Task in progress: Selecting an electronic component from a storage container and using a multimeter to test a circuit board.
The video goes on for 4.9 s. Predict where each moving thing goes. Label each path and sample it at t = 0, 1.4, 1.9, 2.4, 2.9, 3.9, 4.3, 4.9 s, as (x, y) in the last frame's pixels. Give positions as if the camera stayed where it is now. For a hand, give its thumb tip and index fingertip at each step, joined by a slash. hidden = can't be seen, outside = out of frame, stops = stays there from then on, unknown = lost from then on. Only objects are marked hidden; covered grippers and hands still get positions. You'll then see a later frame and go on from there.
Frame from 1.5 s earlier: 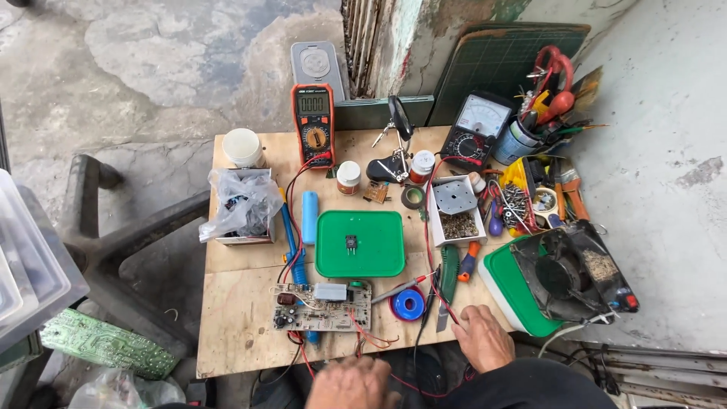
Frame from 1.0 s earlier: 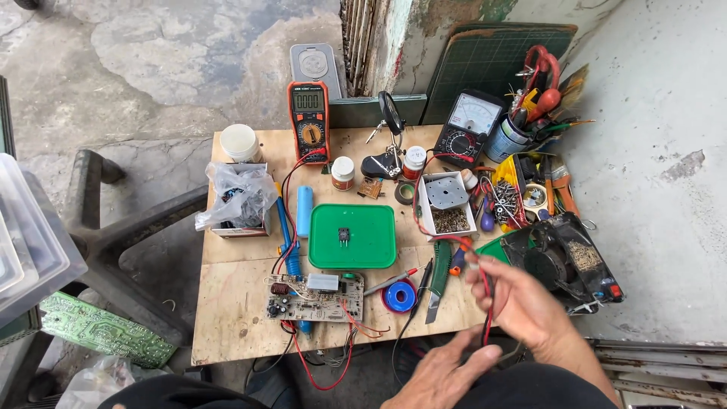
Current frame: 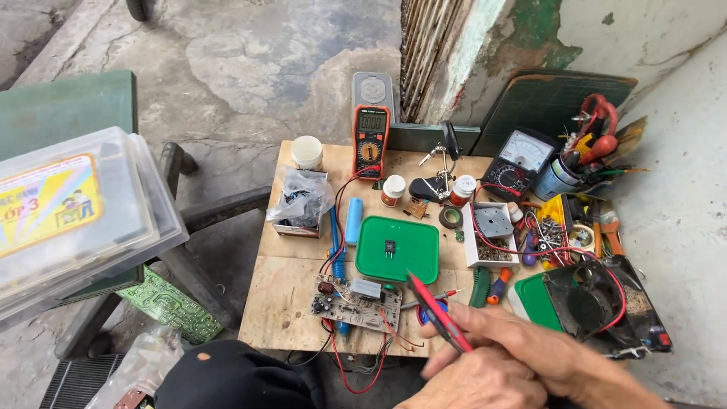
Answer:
red multimeter probe: (438, 312) (529, 218) (467, 235) (429, 255) (436, 264) (436, 268) stops
black multimeter probe: hidden (323, 290) (349, 255) (359, 246) (356, 259) (359, 262) stops
left hand: (689, 343)/(653, 348) (339, 277)/(347, 266) (367, 244)/(371, 241) (376, 233)/(384, 237) (377, 247)/(383, 249) (384, 254)/(390, 256) stops
right hand: (467, 294)/(452, 325) (524, 233)/(552, 191) (453, 220)/(445, 217) (416, 242)/(410, 237) (421, 250)/(416, 250) (424, 256)/(417, 256) stops

